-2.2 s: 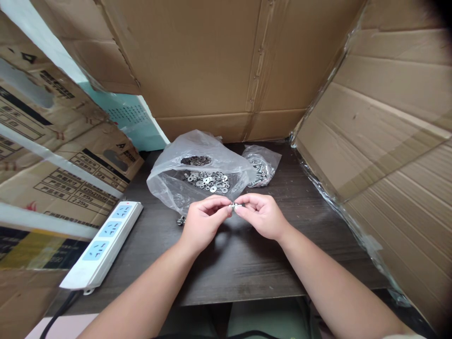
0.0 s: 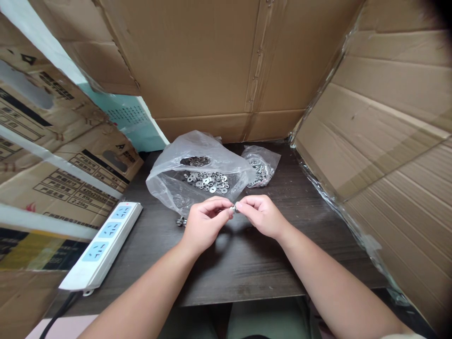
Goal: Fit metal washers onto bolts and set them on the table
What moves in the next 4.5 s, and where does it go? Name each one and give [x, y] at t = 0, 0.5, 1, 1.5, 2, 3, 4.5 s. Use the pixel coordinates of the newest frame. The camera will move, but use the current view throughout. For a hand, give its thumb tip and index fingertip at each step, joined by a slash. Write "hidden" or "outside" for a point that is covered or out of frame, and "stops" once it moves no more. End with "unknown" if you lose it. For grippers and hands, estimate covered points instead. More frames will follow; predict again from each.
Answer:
right hand: [236, 205]/[238, 218] [236, 212]/[233, 203] [235, 210]/[233, 207] [236, 208]/[236, 214] stops

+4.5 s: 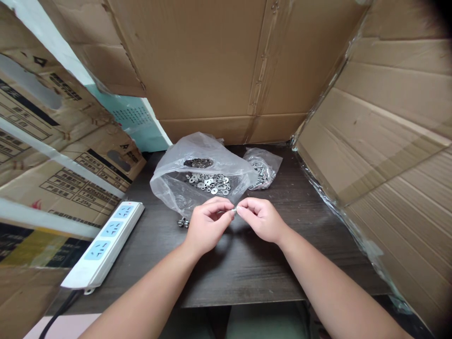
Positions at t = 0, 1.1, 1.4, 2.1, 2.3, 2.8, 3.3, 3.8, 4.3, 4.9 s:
right hand: [237, 210]/[238, 216] [238, 214]/[235, 211] [237, 209]/[237, 216] [237, 212]/[234, 208] [236, 213]/[233, 211] [237, 211]/[237, 217] [238, 207]/[242, 221] [238, 214]/[235, 212] [238, 210]/[238, 217] [241, 205]/[241, 212]

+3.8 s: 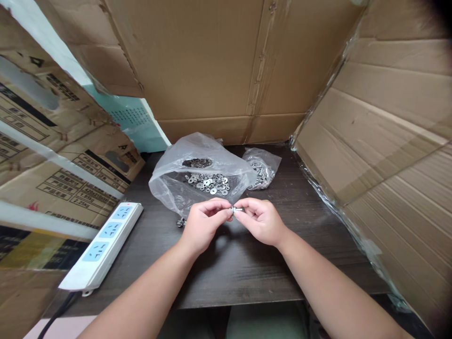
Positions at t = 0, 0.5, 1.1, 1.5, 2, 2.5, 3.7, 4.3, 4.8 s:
right hand: [237, 214]/[234, 212] [237, 210]/[237, 217] [240, 205]/[240, 212] [237, 215]/[235, 211] [237, 210]/[238, 216] [237, 203]/[242, 219] [236, 205]/[236, 219] [236, 212]/[235, 213] [236, 209]/[235, 220]

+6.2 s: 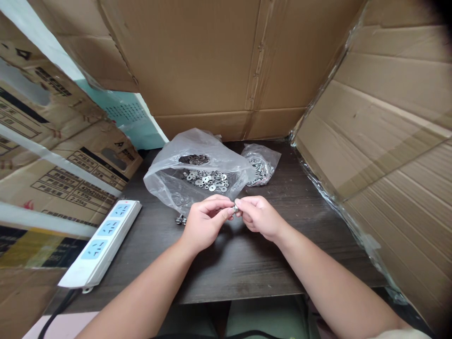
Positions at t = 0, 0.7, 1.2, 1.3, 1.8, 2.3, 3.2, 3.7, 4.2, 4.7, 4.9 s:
metal bolt with washers: [236, 208] [239, 211] [234, 206] [234, 206] [237, 207] [234, 209] [168, 213] stops
left hand: [236, 213]/[237, 209] [231, 214]/[237, 210] [233, 207]/[232, 206] [233, 206]/[233, 206] [232, 208]/[234, 207] [239, 217]/[239, 202] [175, 215]/[171, 209] [172, 219]/[172, 210] [152, 223]/[153, 215] [253, 257]/[255, 257] [251, 253]/[254, 251]
right hand: [235, 201]/[236, 217] [238, 209]/[243, 219] [236, 199]/[237, 215] [236, 200]/[237, 215] [238, 197]/[239, 215] [236, 204]/[241, 217] [235, 199]/[247, 211] [236, 200]/[244, 212] [235, 199]/[243, 211] [254, 189]/[251, 193] [256, 181]/[254, 180]

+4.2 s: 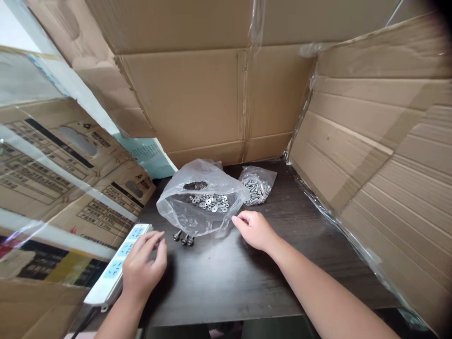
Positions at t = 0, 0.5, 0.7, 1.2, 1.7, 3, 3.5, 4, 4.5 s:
plain metal bolt: hidden hidden hidden hidden hidden [214, 232] [221, 238] stops
left hand: [164, 242]/[164, 235] [250, 272]/[252, 272] [249, 270]/[253, 267] [244, 271]/[244, 270] [244, 269]/[242, 270] [216, 242]/[219, 232] [221, 247]/[223, 239] stops
right hand: [233, 218]/[242, 229] [251, 207]/[250, 212] [254, 200]/[253, 199] [251, 199]/[248, 195] [253, 197]/[253, 196] [216, 213]/[215, 213] [217, 215]/[216, 216] [219, 214]/[214, 208] [220, 213]/[216, 211]

